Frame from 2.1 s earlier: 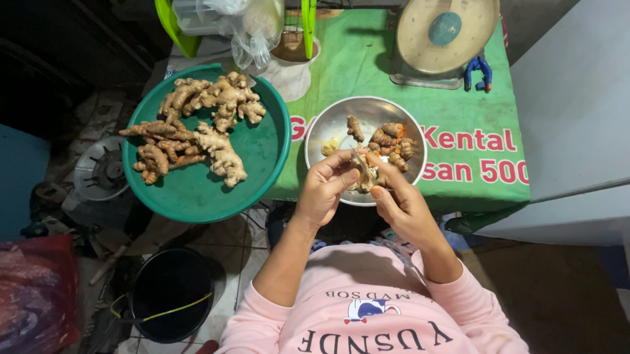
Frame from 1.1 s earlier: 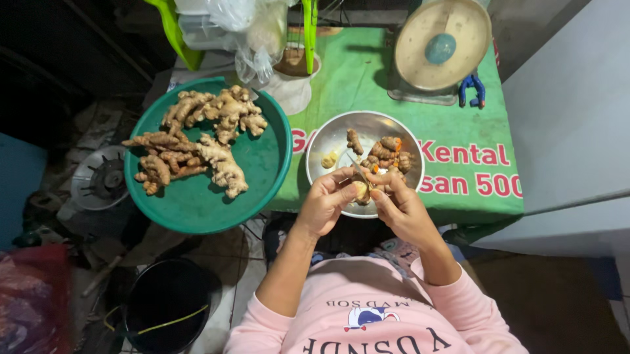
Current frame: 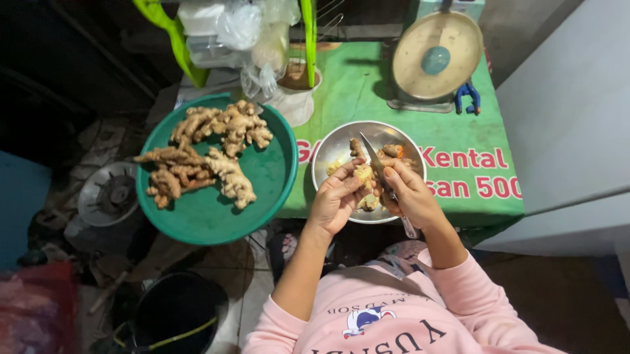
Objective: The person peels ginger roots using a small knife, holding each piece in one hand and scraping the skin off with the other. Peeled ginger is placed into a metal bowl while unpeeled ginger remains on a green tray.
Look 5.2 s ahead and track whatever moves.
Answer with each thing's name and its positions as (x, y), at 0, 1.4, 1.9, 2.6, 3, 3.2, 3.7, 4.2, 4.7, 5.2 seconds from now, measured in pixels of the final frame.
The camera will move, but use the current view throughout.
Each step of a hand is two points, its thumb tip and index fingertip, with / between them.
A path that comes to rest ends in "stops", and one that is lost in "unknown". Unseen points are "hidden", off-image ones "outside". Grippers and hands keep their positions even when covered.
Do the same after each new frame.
small metal knife: (385, 181) (366, 182) (361, 187) stops
partly peeled ginger piece: (362, 176) (350, 160) (346, 166) (346, 172) (346, 172) (348, 172) (348, 180) (347, 176) (349, 175) (348, 181)
left hand: (355, 179)/(360, 160) (348, 168)/(345, 149) (348, 175)/(344, 154) (351, 179)/(344, 158) (353, 179)/(347, 159) (353, 181)/(348, 159) (354, 182)/(349, 163) (354, 183)/(349, 161) (352, 183)/(348, 162) (354, 183)/(351, 166)
right hand: (388, 169)/(375, 168) (362, 188)/(361, 162) (362, 197)/(357, 172) (364, 198)/(358, 176) (366, 197)/(361, 177) stops

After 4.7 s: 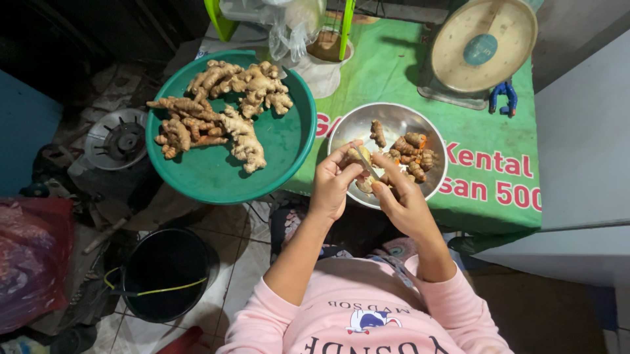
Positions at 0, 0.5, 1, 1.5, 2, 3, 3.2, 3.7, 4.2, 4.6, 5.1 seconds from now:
small metal knife: (375, 176) (375, 173) (381, 173) (382, 172) (392, 172) (371, 166) (353, 166) (258, 172) (208, 189) (214, 188) (230, 175)
partly peeled ginger piece: (359, 156) (357, 163) (364, 165) (365, 164) (359, 155) (348, 153) (329, 150) (236, 155) (198, 180) (201, 177) (219, 171)
left hand: (361, 165)/(361, 142) (363, 166)/(364, 147) (369, 170)/(370, 150) (370, 170)/(372, 148) (360, 164)/(360, 142) (351, 158)/(347, 137) (335, 152)/(330, 137) (240, 161)/(235, 149) (195, 181)/(195, 171) (200, 178)/(201, 171) (217, 175)/(216, 164)
right hand: (376, 186)/(375, 159) (375, 181)/(373, 161) (383, 180)/(377, 159) (385, 180)/(379, 161) (394, 161)/(381, 153) (373, 170)/(376, 142) (352, 170)/(350, 142) (262, 179)/(252, 150) (211, 194)/(196, 175) (215, 193)/(201, 169) (230, 180)/(222, 165)

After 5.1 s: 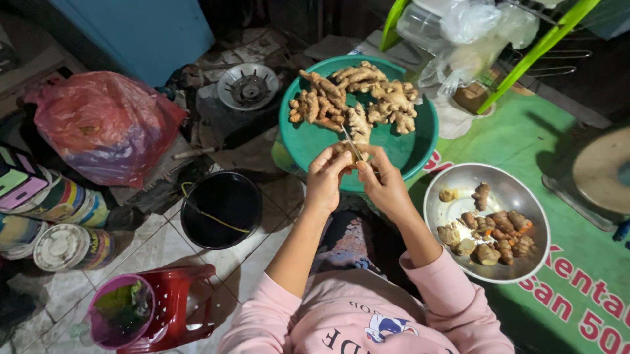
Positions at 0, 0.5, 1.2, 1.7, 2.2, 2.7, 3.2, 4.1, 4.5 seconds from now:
small metal knife: (360, 160) (438, 176) (505, 234) (504, 228) (491, 232) (491, 227) (491, 224) (489, 233) (486, 236)
partly peeled ginger piece: (349, 152) (422, 171) (486, 205) (481, 199) (479, 201) (481, 201) (477, 198) (486, 212) (482, 217)
left hand: (347, 154)/(350, 146) (421, 171)/(426, 163) (481, 208)/(493, 194) (480, 211)/(488, 185) (479, 218)/(487, 188) (483, 218)/(489, 190) (484, 211)/(487, 185) (478, 210)/(484, 195) (481, 223)/(487, 204)
right hand: (359, 164)/(358, 149) (443, 182)/(435, 171) (514, 228)/(504, 214) (501, 234)/(513, 212) (486, 243)/(500, 215) (483, 239)/(497, 215) (483, 231)/(495, 210) (485, 241)/(508, 213) (480, 243)/(492, 219)

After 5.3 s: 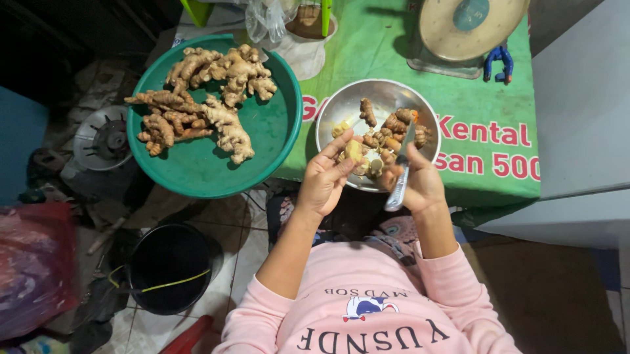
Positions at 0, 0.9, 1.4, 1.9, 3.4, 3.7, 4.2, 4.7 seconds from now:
small metal knife: (403, 164) (359, 162) (360, 158) (363, 151) (363, 152) (365, 148) (388, 151) (385, 164)
left hand: (351, 159)/(352, 131) (344, 150)/(342, 135) (346, 149)/(344, 134) (350, 145)/(346, 129) (351, 146)/(347, 131) (357, 147)/(352, 132) (354, 144)/(356, 131) (350, 145)/(352, 134)
right hand: (414, 145)/(397, 147) (359, 169)/(358, 146) (361, 164)/(361, 147) (363, 156)/(362, 139) (362, 158)/(364, 138) (367, 153)/(365, 139) (393, 139)/(380, 132) (382, 145)/(376, 130)

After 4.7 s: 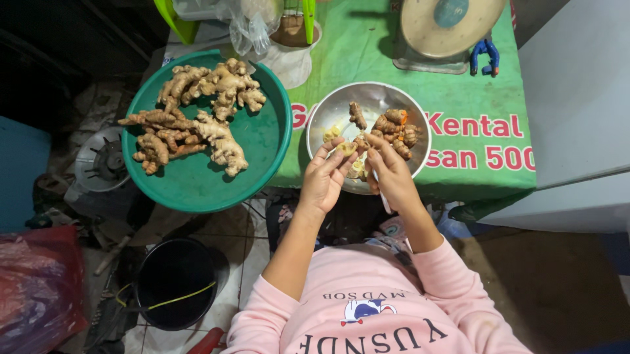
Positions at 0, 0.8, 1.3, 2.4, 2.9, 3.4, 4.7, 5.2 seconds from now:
small metal knife: (374, 169) (351, 165) (353, 162) (356, 165) (364, 174) (378, 174) (363, 179) (353, 164)
right hand: (369, 150)/(363, 135) (353, 175)/(348, 150) (352, 170)/(348, 148) (356, 172)/(356, 149) (365, 164)/(358, 156) (374, 155)/(374, 151) (362, 167)/(353, 149) (352, 170)/(349, 149)

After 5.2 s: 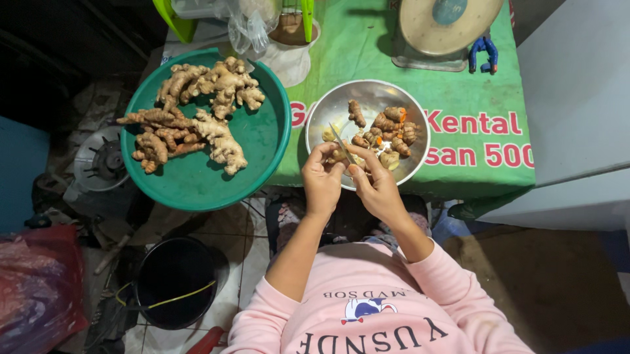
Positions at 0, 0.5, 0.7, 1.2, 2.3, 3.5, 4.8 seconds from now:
small metal knife: (352, 162) (375, 162) (373, 164) (362, 178) (367, 171) (367, 171) (379, 165)
left hand: (345, 161)/(339, 147) (346, 159)/(337, 141) (347, 159)/(337, 144) (349, 162)/(342, 150) (333, 151)/(340, 143) (330, 149)/(339, 146) (330, 144)/(349, 152)
right hand: (352, 168)/(348, 148) (379, 152)/(369, 150) (374, 152)/(371, 153) (360, 164)/(352, 148) (369, 163)/(358, 148) (368, 163)/(354, 149) (382, 154)/(368, 156)

